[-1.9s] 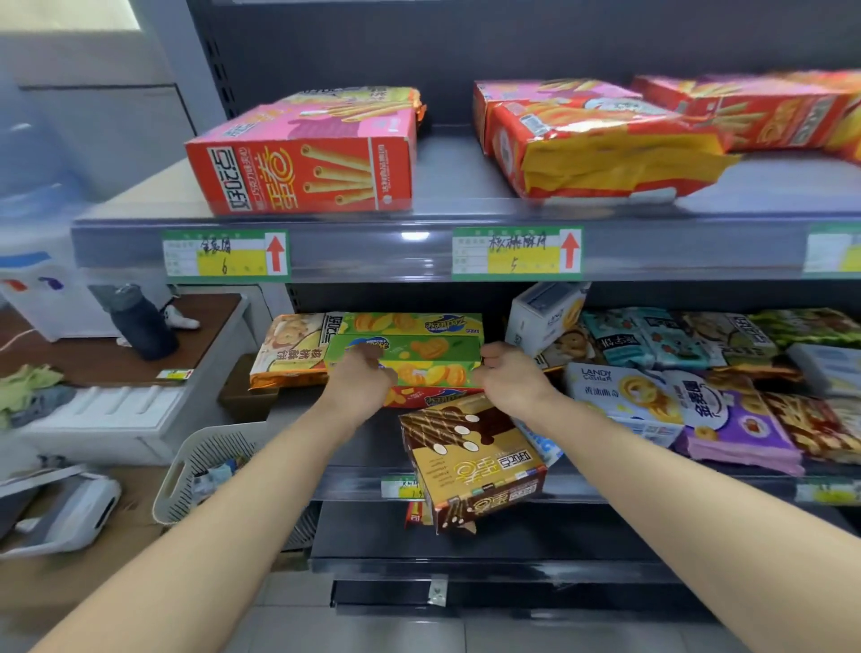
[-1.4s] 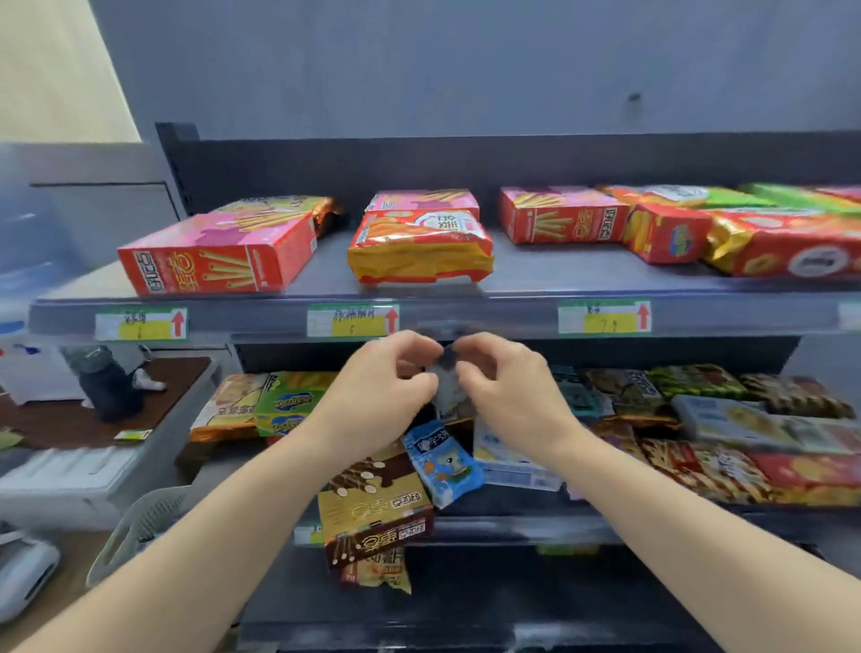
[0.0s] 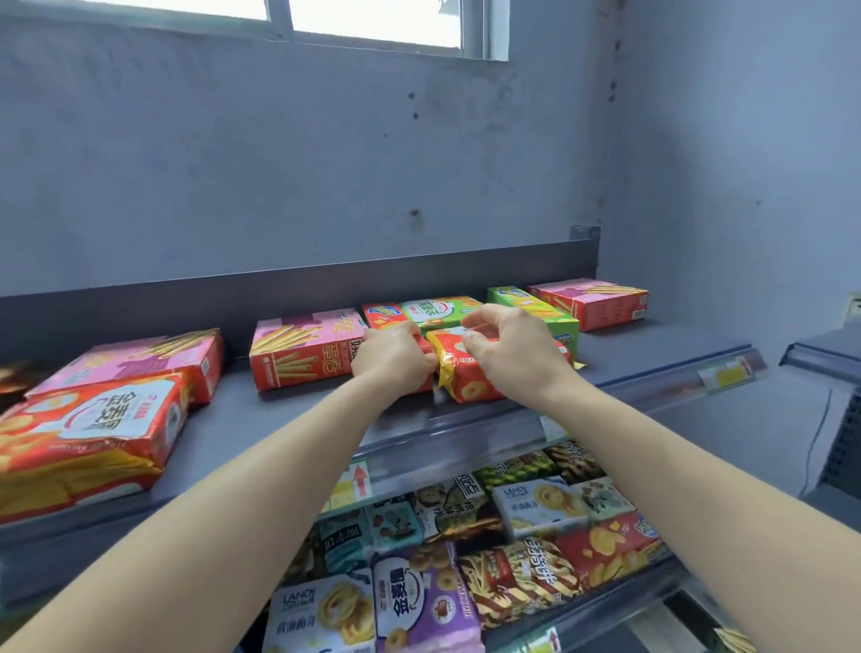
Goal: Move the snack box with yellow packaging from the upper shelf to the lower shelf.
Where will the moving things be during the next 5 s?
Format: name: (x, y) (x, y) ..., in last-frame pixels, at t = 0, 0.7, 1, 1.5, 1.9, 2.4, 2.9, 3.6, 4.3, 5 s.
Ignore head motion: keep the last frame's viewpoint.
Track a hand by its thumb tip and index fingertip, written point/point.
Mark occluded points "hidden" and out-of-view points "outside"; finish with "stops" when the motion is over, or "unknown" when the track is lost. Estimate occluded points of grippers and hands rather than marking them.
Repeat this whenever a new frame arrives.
red and yellow Zecheese biscuit box: (401, 339) (318, 339) (232, 435) outside outside outside outside outside outside outside
left hand: (434, 350)/(419, 329) (249, 347)/(259, 322) outside outside outside outside outside outside outside outside
right hand: (465, 325)/(458, 320) (413, 321)/(426, 315) (359, 363)/(348, 394) outside outside outside outside outside outside outside

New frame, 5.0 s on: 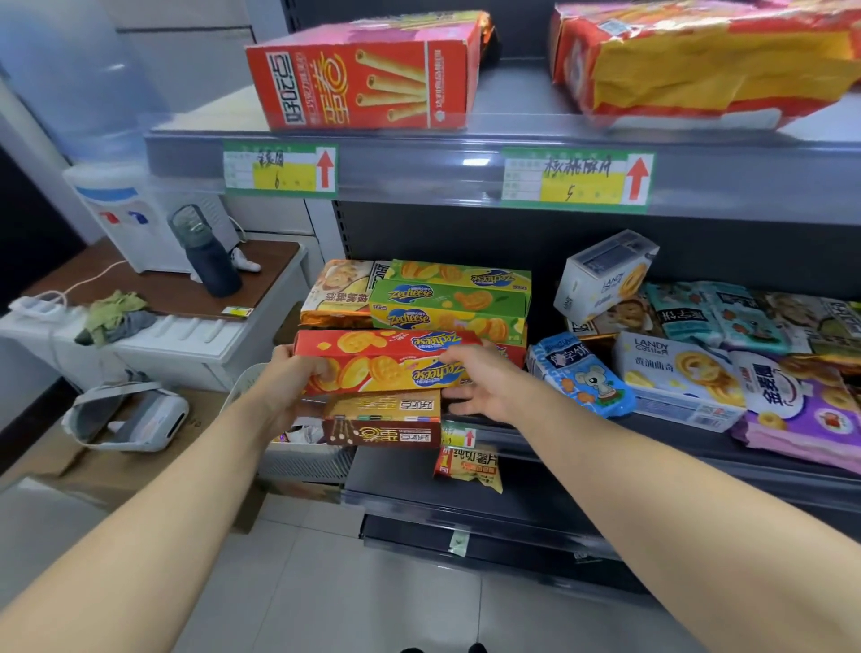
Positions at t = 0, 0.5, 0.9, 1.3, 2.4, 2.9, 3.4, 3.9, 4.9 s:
red and yellow Zecheese biscuit box: (385, 361) (459, 343) (465, 358) (453, 356) (461, 361) (460, 367) (455, 367) (452, 365) (487, 381)
brown and tan egg roll box: (383, 411) (403, 403) (407, 407) (396, 404) (331, 382) (314, 376) stops
left hand: (333, 378)/(316, 351) (426, 346)/(394, 314) (450, 377)/(386, 323) (441, 385)/(366, 324) (388, 388)/(383, 342) (373, 379)/(383, 346) (383, 370)/(378, 343) (405, 353)/(399, 319) outside
right hand: (437, 362)/(470, 340) (507, 353)/(529, 352) (512, 357)/(533, 362) (500, 363)/(532, 366) (518, 367)/(529, 368) (518, 370)/(522, 374) (512, 377)/(522, 371) (495, 360)/(501, 352) outside

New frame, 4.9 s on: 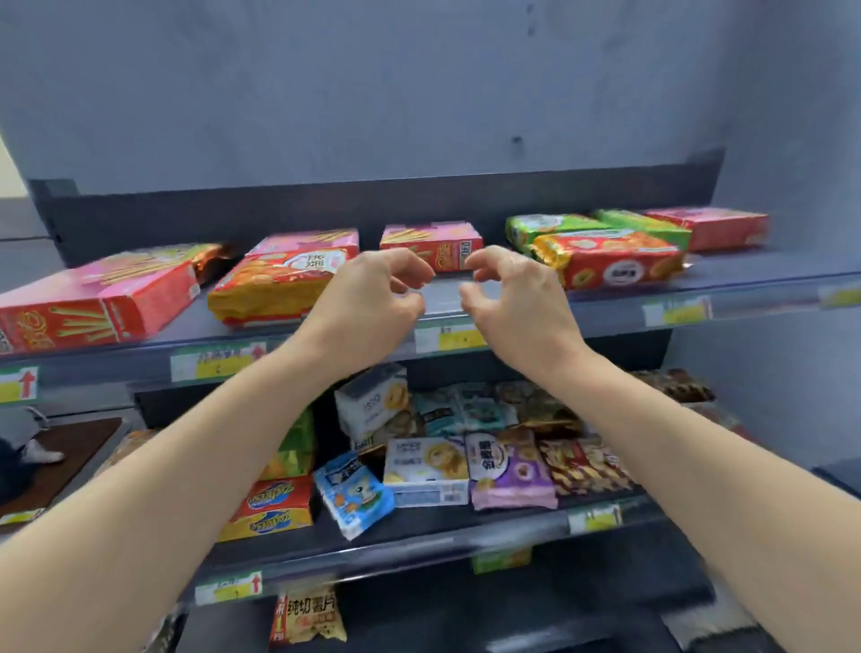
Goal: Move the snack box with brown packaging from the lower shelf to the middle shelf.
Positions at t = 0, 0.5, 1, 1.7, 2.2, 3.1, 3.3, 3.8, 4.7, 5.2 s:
green Zecheese biscuit box: (643, 228) (643, 228) (667, 237) (666, 214) (630, 180) (253, 490) (247, 505) (245, 499) (264, 489) (251, 488)
left hand: (424, 290)/(440, 272) (657, 219)/(670, 211) (694, 219)/(666, 218) (718, 177)/(690, 187) (747, 128)/(718, 73) (175, 541)/(105, 515) (172, 541)/(120, 504) (162, 530)/(134, 488) (154, 496)/(151, 462) (157, 464)/(155, 436)
right hand: (463, 276)/(463, 256) (721, 210)/(723, 200) (727, 212)/(734, 202) (722, 200)/(707, 204) (723, 153)/(700, 181) (355, 418)/(379, 420) (335, 444)/(356, 456) (310, 477)/(321, 483) (281, 480)/(280, 484) (244, 471)/(248, 471)

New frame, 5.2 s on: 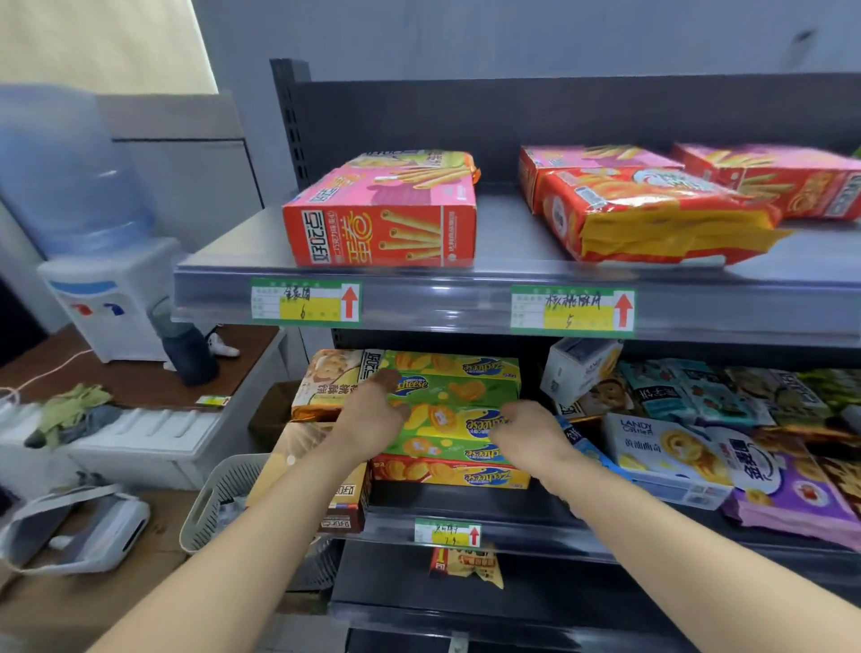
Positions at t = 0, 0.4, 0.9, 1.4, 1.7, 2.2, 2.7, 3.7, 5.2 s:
red and yellow Zecheese biscuit box: outside outside outside outside outside outside outside (773, 458) (451, 482)
left hand: (409, 402)/(396, 369) (475, 409)/(473, 375) outside outside outside outside outside (803, 494)/(828, 473) (390, 477)/(392, 466)
right hand: (500, 429)/(493, 427) (519, 423)/(521, 399) outside outside outside outside outside outside (524, 498)/(535, 500)

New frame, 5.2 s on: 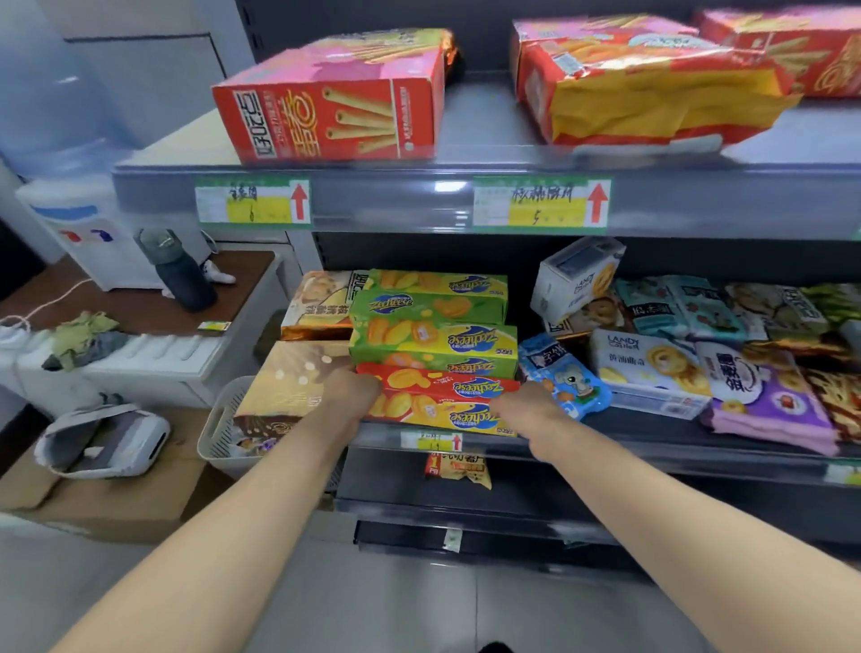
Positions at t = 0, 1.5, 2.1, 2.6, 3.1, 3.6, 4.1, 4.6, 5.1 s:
brown and tan egg roll box: (289, 390) (289, 390) (299, 382) (298, 384) (262, 371) (509, 358) (848, 364) outside (816, 300)
left hand: (372, 390)/(376, 381) (377, 381)/(373, 357) (242, 410)/(234, 388) (249, 415)/(244, 407) (157, 382)/(165, 351) (475, 375)/(471, 336) outside outside (838, 291)/(837, 285)
right hand: (500, 408)/(507, 409) (471, 381)/(471, 368) (337, 409)/(336, 417) (311, 433)/(310, 424) (284, 405)/(286, 381) (587, 379)/(592, 343) outside outside outside

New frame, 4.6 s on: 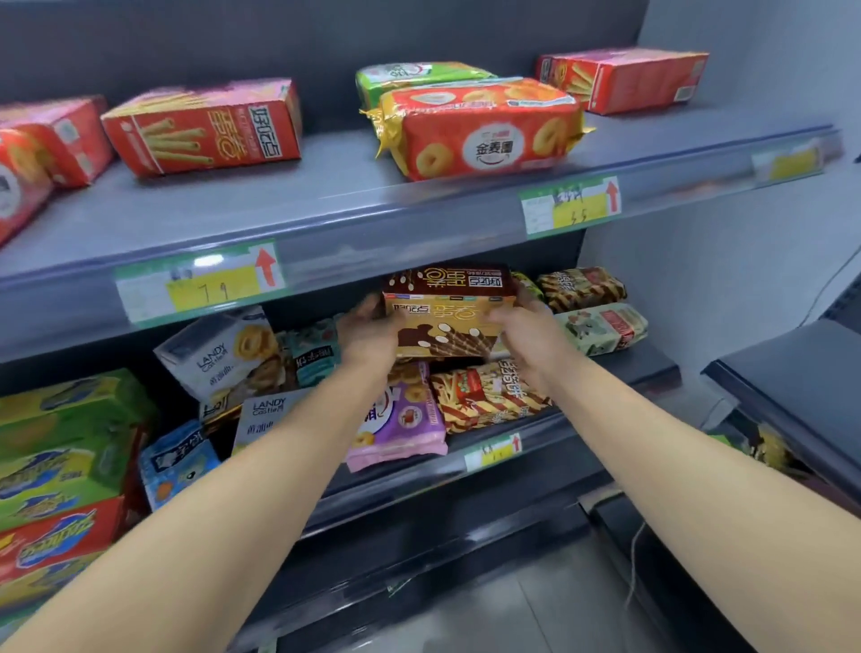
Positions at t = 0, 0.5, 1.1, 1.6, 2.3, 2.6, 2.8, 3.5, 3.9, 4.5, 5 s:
brown and tan egg roll box: (449, 312) (441, 306) (466, 291) (461, 289) (461, 283) (441, 293) (434, 296) (445, 291) (447, 290) (429, 291) (426, 290)
brown and gold cookie bag: (440, 342) (440, 342) (440, 342) (440, 342) (440, 342) (440, 342) (440, 342) (440, 342) (446, 340) (421, 346) (370, 362)
left hand: (408, 309)/(394, 294) (410, 307)/(410, 302) (451, 317)/(442, 301) (453, 327)/(437, 297) (430, 313)/(410, 278) (421, 333)/(408, 302) (424, 336)/(406, 318) (413, 345)/(404, 315) (412, 331)/(394, 305) (375, 320)/(371, 288) (314, 371)/(308, 351)
right hand: (478, 321)/(482, 288) (480, 303)/(469, 281) (495, 296)/(488, 257) (493, 299)/(486, 253) (490, 297)/(486, 256) (475, 302)/(469, 261) (468, 308)/(462, 264) (476, 306)/(485, 258) (466, 317)/(474, 277) (442, 313)/(446, 288) (450, 307)/(452, 279)

